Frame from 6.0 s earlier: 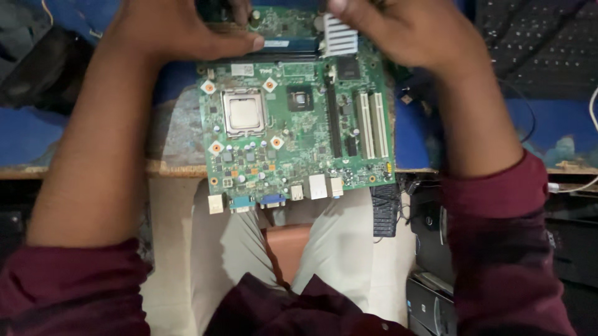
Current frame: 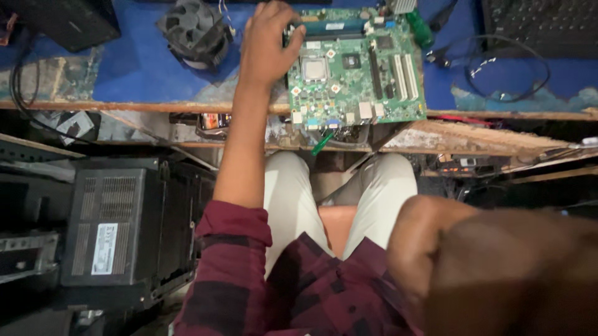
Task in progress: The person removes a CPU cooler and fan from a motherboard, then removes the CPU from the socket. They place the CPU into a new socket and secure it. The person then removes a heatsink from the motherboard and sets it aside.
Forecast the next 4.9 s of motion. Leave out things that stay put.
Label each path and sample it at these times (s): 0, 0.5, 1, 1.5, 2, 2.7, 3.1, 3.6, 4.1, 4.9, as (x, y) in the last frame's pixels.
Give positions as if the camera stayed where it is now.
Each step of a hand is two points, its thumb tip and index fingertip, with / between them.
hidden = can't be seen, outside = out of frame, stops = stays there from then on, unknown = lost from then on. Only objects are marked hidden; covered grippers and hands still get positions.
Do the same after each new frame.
right hand: (418, 304)/(432, 282) (525, 275)/(523, 280) (444, 117)/(424, 137) outside (395, 4)/outside (394, 55)/(380, 48) (391, 49)/(378, 41) (395, 43)/(384, 35) (385, 51)/(372, 41) (378, 60)/(359, 46)

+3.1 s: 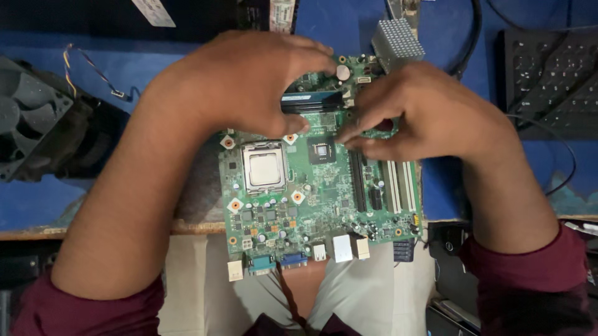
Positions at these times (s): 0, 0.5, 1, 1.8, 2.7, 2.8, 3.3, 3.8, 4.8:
left hand: (296, 129)/(326, 70) (301, 125)/(321, 78) (296, 124)/(315, 81) (291, 111)/(318, 72) (292, 109)/(319, 66) stops
right hand: (361, 157)/(341, 142) (366, 137)/(349, 122) (352, 153)/(332, 136) (341, 168)/(313, 146) (342, 158)/(327, 140) (338, 169)/(321, 153) (348, 178)/(336, 164) (357, 162)/(313, 154) (351, 138)/(325, 123)

